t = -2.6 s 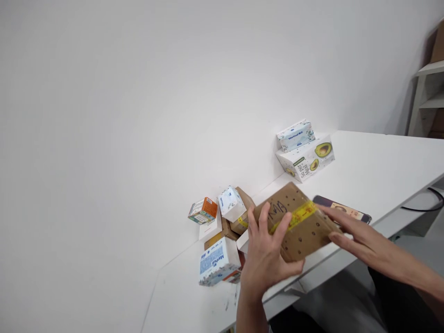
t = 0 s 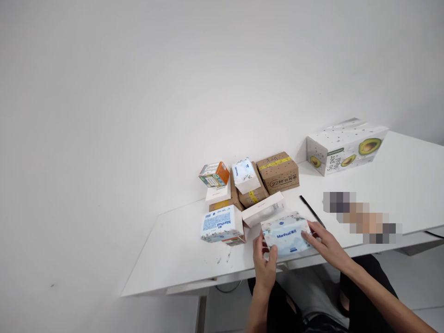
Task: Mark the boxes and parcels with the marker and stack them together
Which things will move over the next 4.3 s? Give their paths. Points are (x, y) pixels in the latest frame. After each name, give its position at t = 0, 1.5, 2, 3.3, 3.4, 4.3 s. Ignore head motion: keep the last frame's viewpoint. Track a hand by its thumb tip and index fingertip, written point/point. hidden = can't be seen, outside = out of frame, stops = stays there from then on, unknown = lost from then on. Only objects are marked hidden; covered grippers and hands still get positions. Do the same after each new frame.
blue and white floral tissue pack: (287, 236) (292, 230) (297, 231) (288, 229) (289, 229) (297, 226)
black marker pen: (312, 212) (326, 228) (358, 215) (295, 211) (298, 210) (316, 214)
left hand: (272, 243)/(262, 229) (281, 246)/(269, 232) (290, 238)/(290, 231) (291, 233)/(289, 222) stops
right hand: (303, 231)/(297, 218) (318, 227)/(306, 221) (333, 201)/(317, 206) (284, 212)/(290, 220) (285, 211)/(291, 219) (337, 212)/(346, 201)

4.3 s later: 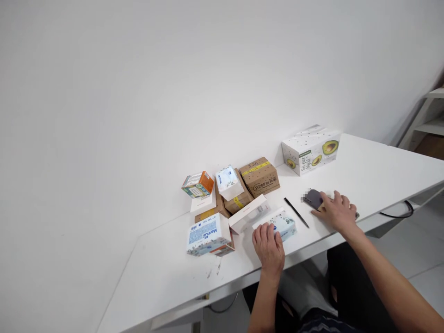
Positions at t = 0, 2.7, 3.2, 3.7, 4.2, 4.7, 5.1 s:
blue and white floral tissue pack: (279, 226) hidden (279, 226) (275, 229) (279, 235) (286, 180) (260, 156)
smartphone with picture case: (329, 205) (285, 244) (331, 207) (327, 204) (330, 210) stops
right hand: (314, 208)/(320, 197) (283, 225)/(264, 229) (324, 206)/(325, 197) (317, 208)/(320, 199) (297, 236)/(289, 211) (293, 176)/(293, 166) (297, 173)/(298, 173)

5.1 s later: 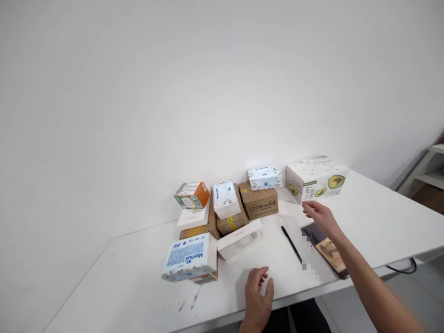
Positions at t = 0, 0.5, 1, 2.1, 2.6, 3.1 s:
white avocado-print box: (316, 179) (316, 179) (316, 179) (333, 178) (370, 224) (285, 305)
left hand: (270, 280)/(270, 271) (292, 253)/(297, 246) (290, 180)/(285, 181) (319, 189)/(306, 181) (317, 239)/(289, 207) outside/(229, 292)
right hand: (302, 205)/(302, 204) (380, 226)/(376, 220) (374, 225)/(370, 222) (359, 181)/(359, 181) (422, 254)/(428, 219) (329, 325)/(322, 278)

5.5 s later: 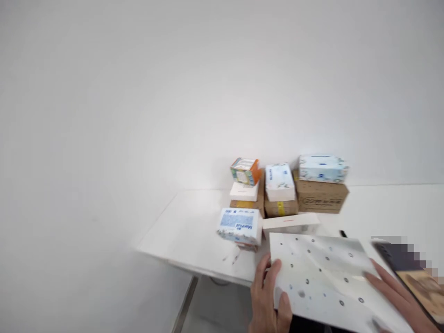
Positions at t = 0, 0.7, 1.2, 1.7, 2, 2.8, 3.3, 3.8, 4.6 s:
white avocado-print box: (330, 280) (341, 270) (365, 283) (341, 279) (339, 269) (357, 270) (354, 276) (345, 267) (342, 264)
black marker pen: (343, 234) (343, 234) (343, 234) (343, 234) (343, 234) (369, 244) (433, 259) (347, 227) (340, 231)

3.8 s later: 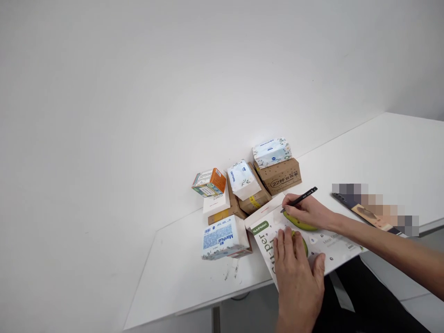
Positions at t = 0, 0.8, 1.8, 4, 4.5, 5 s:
white avocado-print box: (304, 239) (302, 236) (304, 237) (319, 233) stops
black marker pen: (300, 199) (298, 205) (328, 212) (322, 209) stops
smartphone with picture case: (375, 211) (375, 211) (375, 211) (312, 262) (303, 256) (315, 246)
right hand: (286, 211)/(287, 211) (287, 214)/(289, 217) (327, 205)/(313, 200) (326, 234)/(295, 234) (310, 231)/(285, 235) (335, 225)/(304, 224)

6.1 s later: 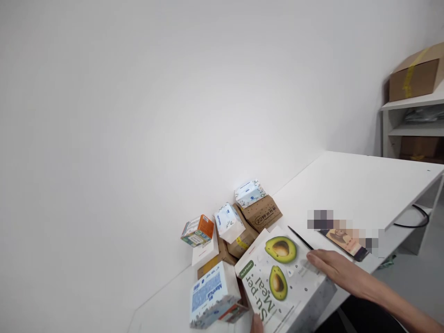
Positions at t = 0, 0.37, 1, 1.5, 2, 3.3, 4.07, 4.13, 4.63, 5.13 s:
white avocado-print box: (281, 277) (320, 264) (299, 184) (287, 183) stops
black marker pen: (301, 239) (301, 239) (301, 239) (301, 239) (301, 239) (301, 239) (299, 223) (302, 224) (315, 234) hidden
slim white box: (250, 251) (250, 251) (250, 251) (250, 251) (250, 251) (260, 253) (274, 247) (278, 249) (292, 260) (294, 251)
right hand: (309, 258)/(310, 265) (378, 259)/(355, 233) (324, 182)/(320, 180) (333, 192)/(331, 191) (346, 206)/(346, 207) (354, 221)/(347, 221) (303, 230)/(298, 229) (301, 231)/(297, 230) (306, 239)/(305, 236) (313, 237)/(314, 236)

